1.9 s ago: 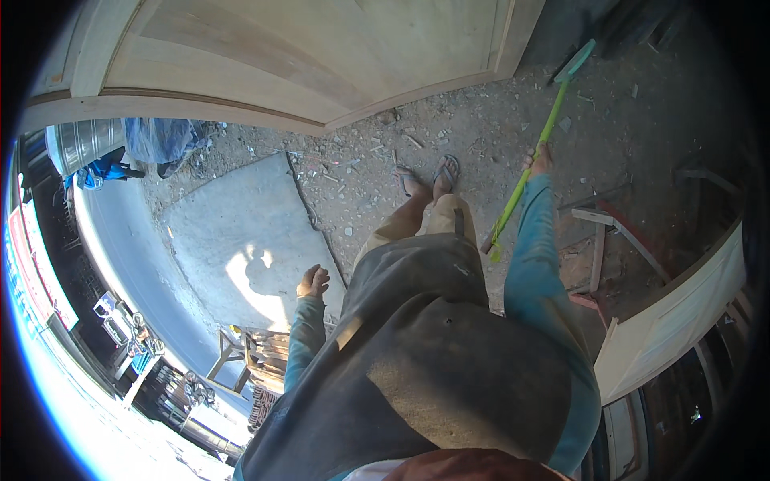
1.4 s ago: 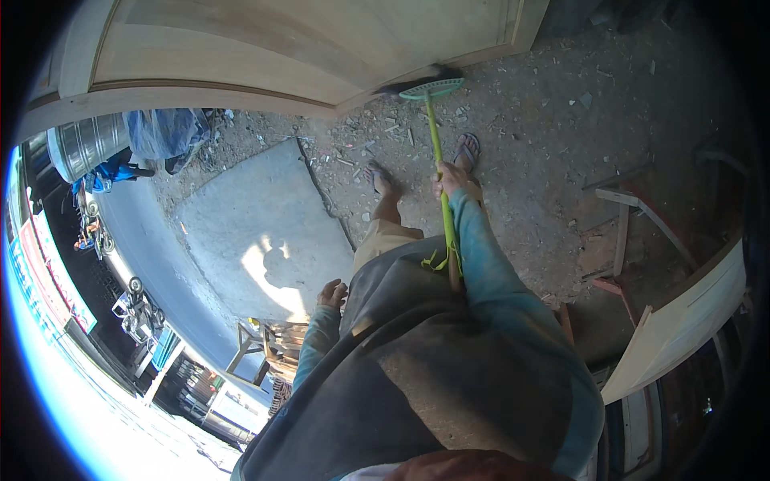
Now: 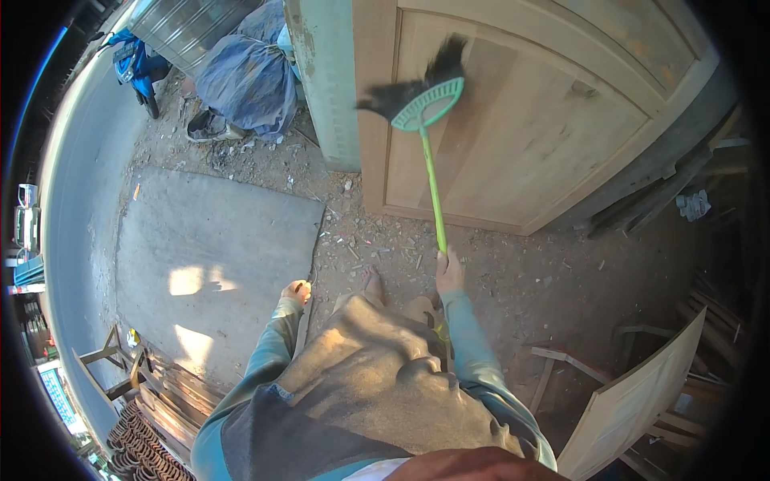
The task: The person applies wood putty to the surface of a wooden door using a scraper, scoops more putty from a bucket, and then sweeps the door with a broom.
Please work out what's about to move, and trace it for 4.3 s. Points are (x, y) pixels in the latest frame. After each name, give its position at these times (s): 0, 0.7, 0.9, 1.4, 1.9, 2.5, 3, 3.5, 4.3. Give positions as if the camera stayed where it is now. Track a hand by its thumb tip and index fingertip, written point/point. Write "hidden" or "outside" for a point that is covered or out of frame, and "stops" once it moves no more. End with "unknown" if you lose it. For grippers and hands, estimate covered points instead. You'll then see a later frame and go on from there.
green broom with black bristles: (432, 183) (512, 162) (616, 278) (280, 181) (664, 269) (645, 188) (528, 313) (566, 292) (639, 292)
left hand: (310, 284)/(309, 283) (327, 257)/(327, 257) (312, 268)/(311, 270) (374, 225)/(371, 222) (315, 281)/(311, 287) (443, 219)/(434, 212) (422, 237)/(415, 239) (546, 281)/(563, 277) (617, 300)/(630, 304)
right hand: (450, 254)/(457, 244) (509, 243)/(507, 234) (597, 277)/(588, 276) (379, 245)/(380, 215) (651, 265)/(647, 264) (627, 273)/(634, 251) (516, 332)/(514, 333) (563, 299)/(557, 294) (617, 314)/(616, 313)

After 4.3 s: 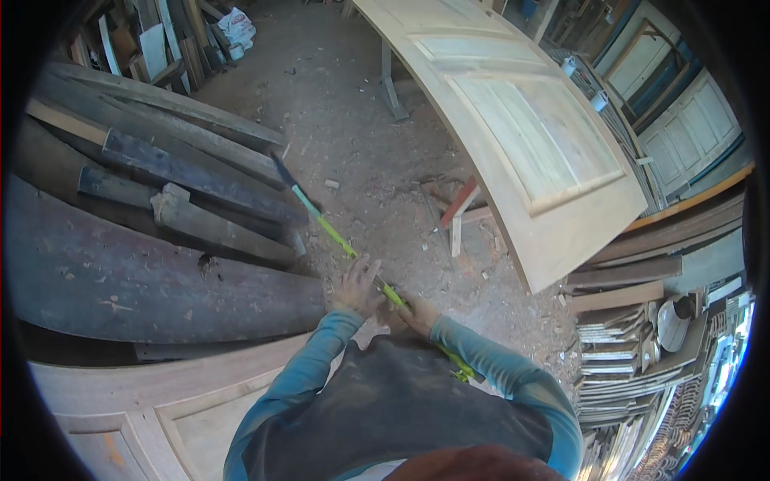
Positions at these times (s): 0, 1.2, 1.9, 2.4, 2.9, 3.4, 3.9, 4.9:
green broom with black bristles: (350, 250) (510, 44) outside outside outside outside outside outside
left hand: (376, 295)/(373, 265) (280, 165)/(279, 170) (305, 81)/(303, 85) (309, 62)/(309, 67) (316, 44)/(317, 47) (301, 67)/(300, 69) (308, 59)/(310, 61) (294, 56)/(293, 57)
right hand: (399, 307)/(395, 292) (527, 52)/(531, 50) outside outside outside outside outside outside

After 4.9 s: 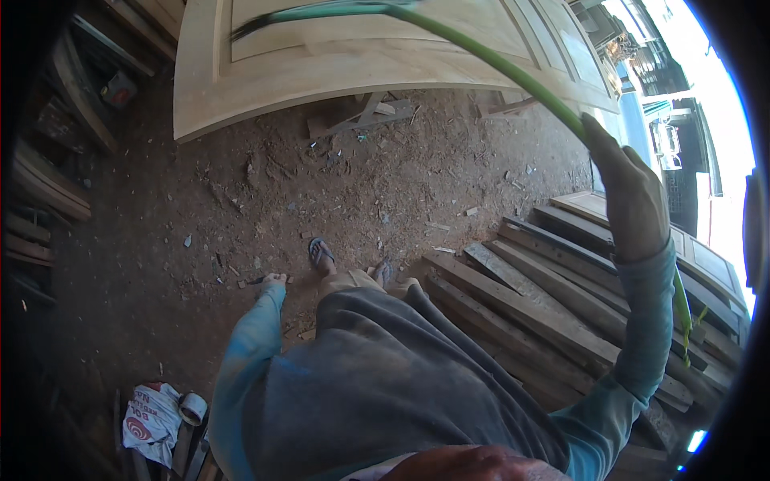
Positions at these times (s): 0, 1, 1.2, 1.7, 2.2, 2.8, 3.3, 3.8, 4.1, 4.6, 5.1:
green broom with black bristles: (523, 79) (501, 153) (606, 172) (545, 120) (567, 110) (578, 99) (600, 115) (349, 89) (556, 71) (368, 42) (463, 14)
left hand: (285, 272)/(281, 276) (301, 236)/(298, 235) (296, 258)/(293, 261) (339, 245)/(334, 248) (309, 239)/(304, 245) (284, 235)/(281, 239) (282, 231)/(282, 237) (291, 202)/(290, 204) (277, 249)/(276, 252) (298, 184)/(293, 187) (290, 230)/(290, 235)
right hand: (608, 168)/(595, 132) (573, 212)/(569, 185) (624, 213)/(624, 205) (593, 177)/(590, 156) (594, 169)/(593, 147) (597, 153)/(599, 136) (613, 152)/(611, 150) (440, 101)/(408, 74) (575, 109)/(573, 102) (435, 64)/(419, 42) (493, 55)/(488, 38)

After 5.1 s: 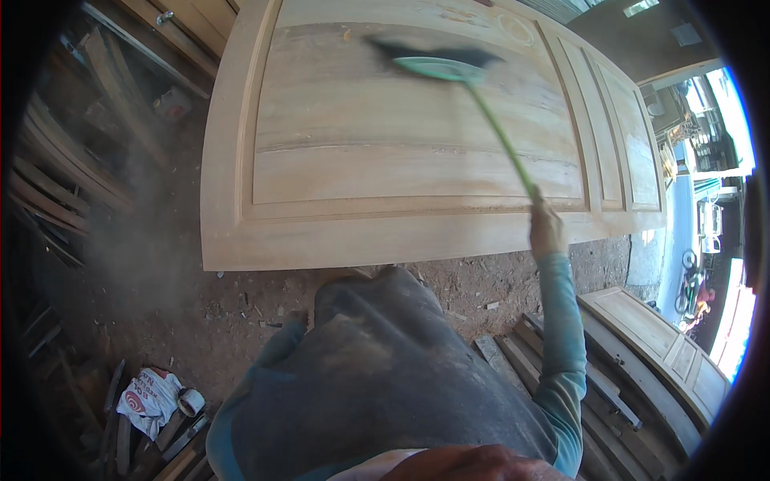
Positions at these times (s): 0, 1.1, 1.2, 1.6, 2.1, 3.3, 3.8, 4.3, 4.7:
green broom with black bristles: (508, 147) (408, 135) (516, 125) (566, 125) (499, 92) (404, 277) (600, 305) (647, 342) (510, 343)
left hand: (308, 313)/(307, 316) (301, 280)/(304, 286) (300, 295)/(302, 300) (303, 292)/(306, 297) (302, 302)/(303, 306) (311, 303)/(311, 307) (312, 312)/(310, 315) (309, 342)/(304, 341) (310, 338)/(308, 336)
right hand: (529, 208)/(530, 184) (471, 177)/(468, 152) (543, 174)/(545, 160) (574, 161)/(576, 153) (552, 133)/(550, 117) (480, 313)/(474, 289) (592, 386)/(606, 370) (642, 366)/(646, 361) (536, 388)/(543, 372)

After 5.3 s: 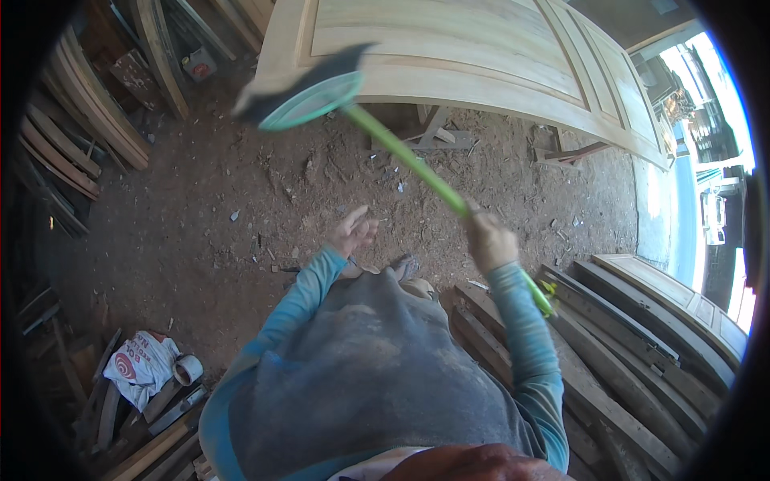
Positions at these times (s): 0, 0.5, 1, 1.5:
green broom with black bristles: (411, 161) (273, 248) (273, 260) (360, 182)
left hand: (360, 225)/(362, 212) (291, 232)/(301, 226) (300, 245)/(307, 239) (398, 184)/(398, 181)
right hand: (469, 221)/(471, 200) (422, 101)/(443, 77) (426, 104)/(446, 79) (436, 109)/(447, 86)

